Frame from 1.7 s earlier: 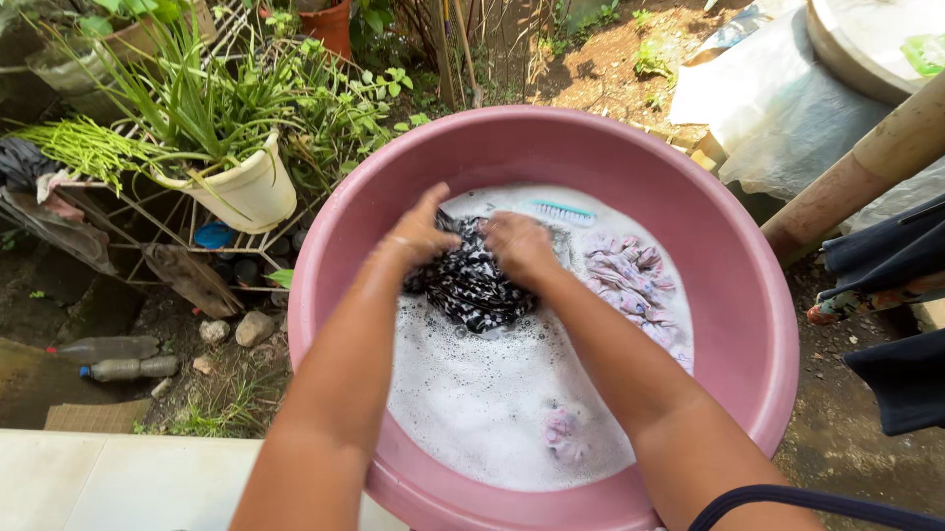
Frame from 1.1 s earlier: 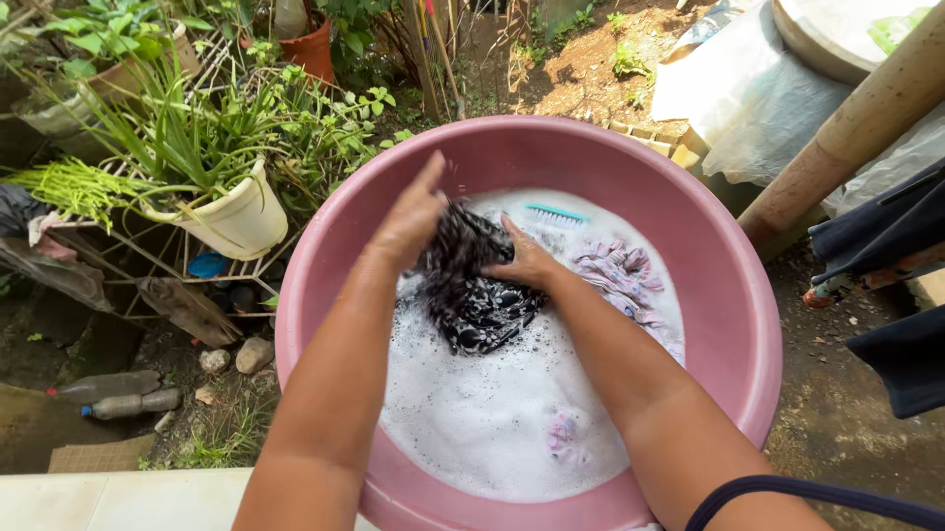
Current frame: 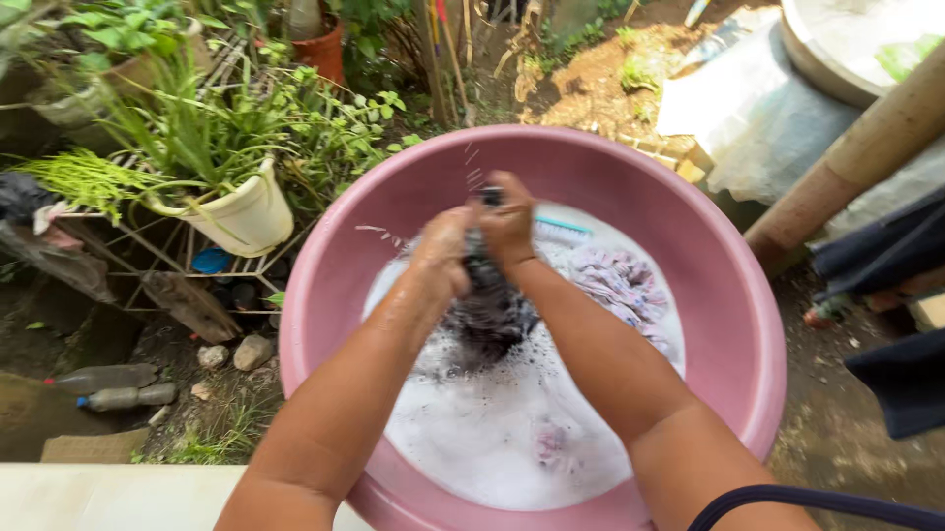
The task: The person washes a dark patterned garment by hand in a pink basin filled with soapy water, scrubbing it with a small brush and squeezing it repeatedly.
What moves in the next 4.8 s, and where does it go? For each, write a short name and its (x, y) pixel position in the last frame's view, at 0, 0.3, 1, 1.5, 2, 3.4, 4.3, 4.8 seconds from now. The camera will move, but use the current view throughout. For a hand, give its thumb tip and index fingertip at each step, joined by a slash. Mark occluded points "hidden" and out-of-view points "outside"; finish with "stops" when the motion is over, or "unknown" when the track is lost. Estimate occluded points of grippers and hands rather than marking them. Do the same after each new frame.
black and white patterned garment: (484, 295) (486, 278) (483, 290) (484, 301) (490, 299) (474, 293) (443, 259) (474, 306)
left hand: (474, 199)/(485, 203) (439, 218)/(446, 214) (464, 202)/(464, 177) (456, 207)/(464, 197) (434, 212)/(449, 216) (458, 226)/(460, 202) (326, 135)/(347, 156) (475, 209)/(478, 210)
right hand: (467, 203)/(474, 194) (409, 239)/(430, 245) (465, 214)/(450, 185) (401, 237)/(419, 231) (410, 238)/(419, 244) (453, 187)/(459, 200) (483, 205)/(483, 210) (459, 186)/(465, 183)

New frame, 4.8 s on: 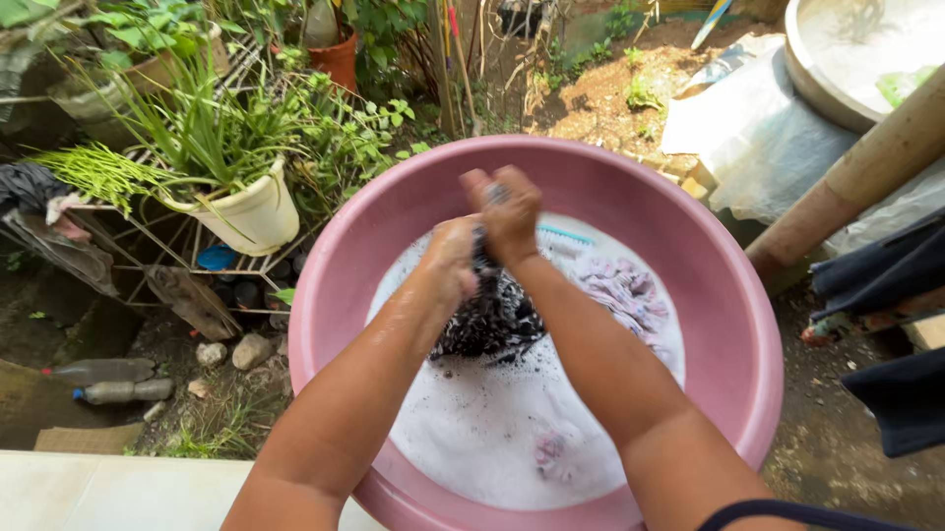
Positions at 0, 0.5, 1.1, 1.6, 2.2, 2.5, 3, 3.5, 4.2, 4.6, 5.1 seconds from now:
black and white patterned garment: (484, 307) (473, 303) (482, 303) (467, 323) (486, 326) (483, 308) (468, 282) (483, 320) (486, 299) (458, 277) (479, 290)
left hand: (489, 212)/(492, 214) (451, 201)/(454, 203) (480, 235)/(465, 207) (455, 212)/(464, 213) (444, 216)/(456, 210) (449, 239)/(442, 189) (405, 181)/(405, 170) (485, 224)/(474, 221) (503, 248)/(457, 197) (403, 179)/(367, 150) (447, 202)/(439, 188)
right hand: (477, 188)/(482, 186) (467, 201)/(484, 214) (480, 236)/(475, 235) (447, 211)/(447, 211) (421, 243)/(426, 243) (477, 214)/(499, 232) (480, 186)/(469, 177) (458, 197)/(476, 218) (473, 200)/(475, 178) (499, 280)/(499, 276) (440, 204)/(449, 178)

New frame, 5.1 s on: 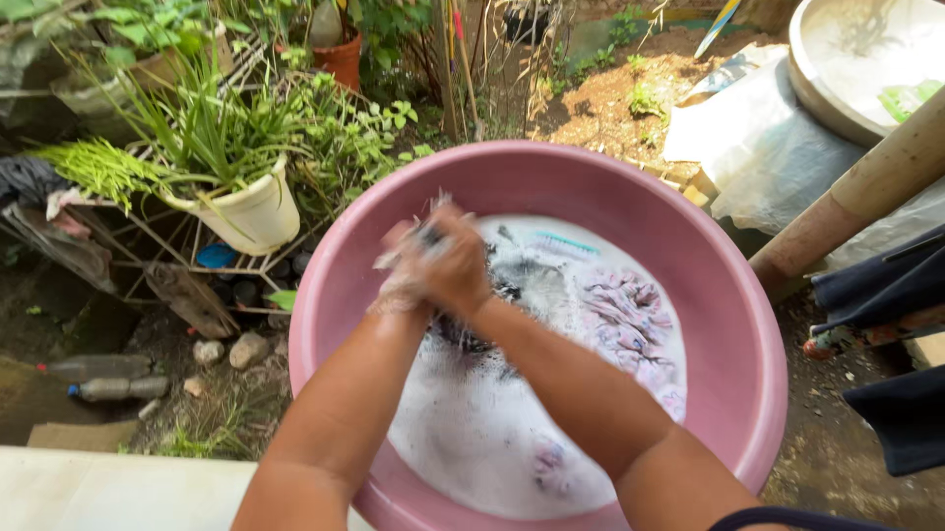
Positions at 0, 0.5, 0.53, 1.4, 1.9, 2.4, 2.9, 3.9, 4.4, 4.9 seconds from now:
black and white patterned garment: (472, 302) (470, 321) (476, 318) (458, 309) (462, 294) (476, 334) (478, 328) (451, 293) (491, 317) (493, 313)
left hand: (443, 214)/(434, 199) (460, 220)/(467, 223) (467, 224)/(473, 229) (426, 242)/(425, 203) (426, 212)/(414, 201) (458, 231)/(473, 233) (465, 224)/(480, 226) (394, 225)/(352, 162) (449, 314)/(412, 258) (471, 292)/(432, 233)
right hand: (436, 215)/(445, 189) (429, 219)/(442, 230) (450, 210)/(463, 222) (517, 251)/(510, 251) (485, 180)/(474, 172) (438, 216)/(448, 233) (450, 215)/(457, 235) (589, 272)/(575, 266) (551, 305)/(543, 297) (537, 327)/(541, 306)

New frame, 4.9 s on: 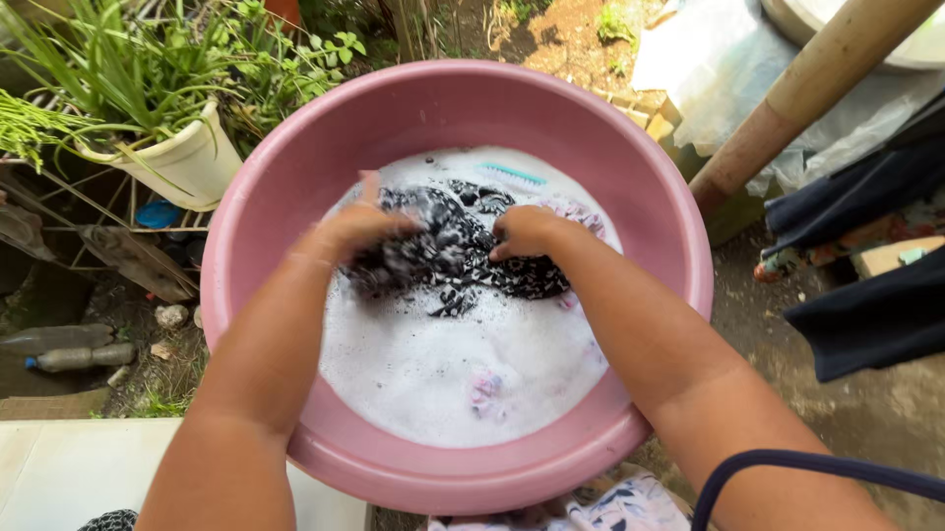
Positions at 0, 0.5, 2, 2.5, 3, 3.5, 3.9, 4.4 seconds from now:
black and white patterned garment: (446, 248) (426, 216) (443, 231) (428, 245) (445, 233) (390, 212) (431, 232) (437, 254)
left hand: (418, 226)/(370, 164) (308, 120)/(286, 68) (392, 152)/(393, 126) (416, 180)/(392, 104) (436, 217)/(445, 124) (316, 141)/(256, 46) (390, 170)/(392, 154) (397, 167)/(403, 164)
right hand: (494, 260)/(499, 237) (471, 195)/(478, 206) (485, 138)/(492, 170) (447, 192)/(424, 168) (478, 101)/(457, 96) (443, 238)/(456, 217) (340, 231)/(347, 218) (352, 229)/(362, 222)

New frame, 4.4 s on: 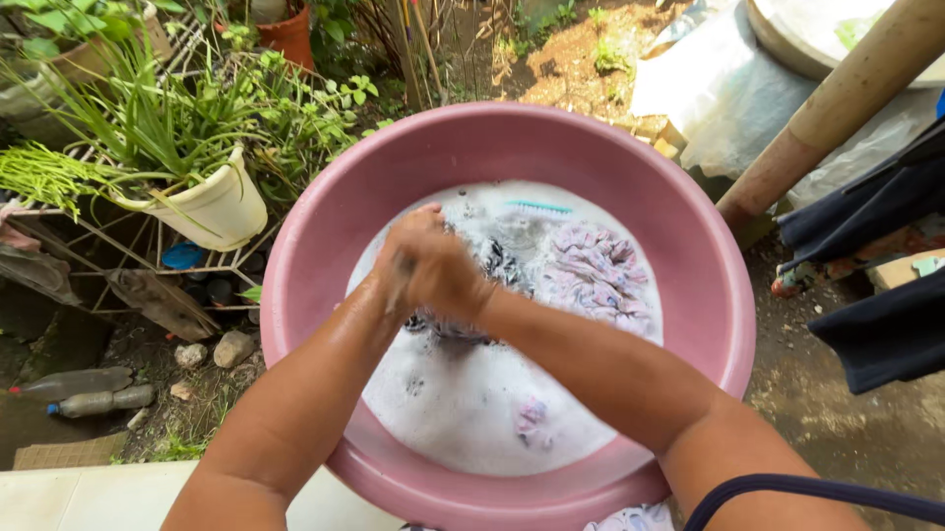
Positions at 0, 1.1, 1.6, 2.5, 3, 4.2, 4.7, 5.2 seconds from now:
black and white patterned garment: (470, 288) (465, 282) (469, 268) (463, 223) (446, 226) (426, 245) (460, 201) (505, 223)
left hand: (432, 211)/(436, 208) (440, 217)/(412, 147) (414, 203)/(417, 202) (367, 167)/(338, 122) (370, 135)/(321, 58) (331, 180)/(302, 129) (313, 169)/(280, 122) (492, 252)/(467, 164)
right hand: (397, 265)/(405, 260) (441, 236)/(446, 170) (373, 234)/(385, 229) (532, 69)/(548, 71) (497, 267)/(496, 225) (519, 234)/(524, 212) (619, 105)/(594, 101) (575, 116)/(551, 114)

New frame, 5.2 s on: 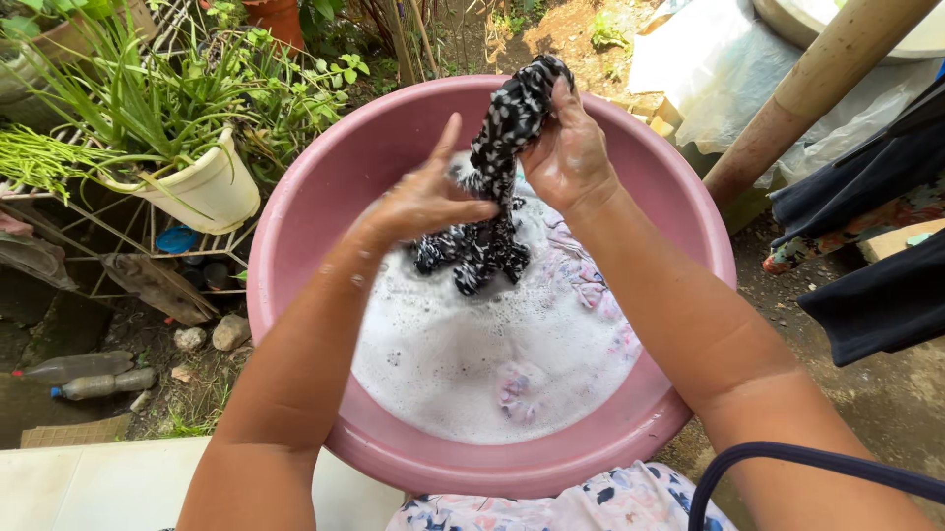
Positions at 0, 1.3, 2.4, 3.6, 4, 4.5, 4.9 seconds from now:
black and white patterned garment: (490, 184) (467, 238) (462, 233) (451, 220) (434, 211) (423, 216) (419, 221)
left hand: (478, 216)/(451, 125) (466, 183)/(458, 137) (450, 156)/(458, 167) (408, 165)/(411, 156) (392, 143)/(399, 137) (356, 117)/(389, 97) (350, 120)/(380, 100)
right hand: (561, 70)/(536, 68) (495, 130)/(484, 143) (494, 147)/(495, 160) (498, 140)/(492, 146) (423, 245)/(416, 240) (477, 248)/(478, 246) (488, 259)/(466, 247)

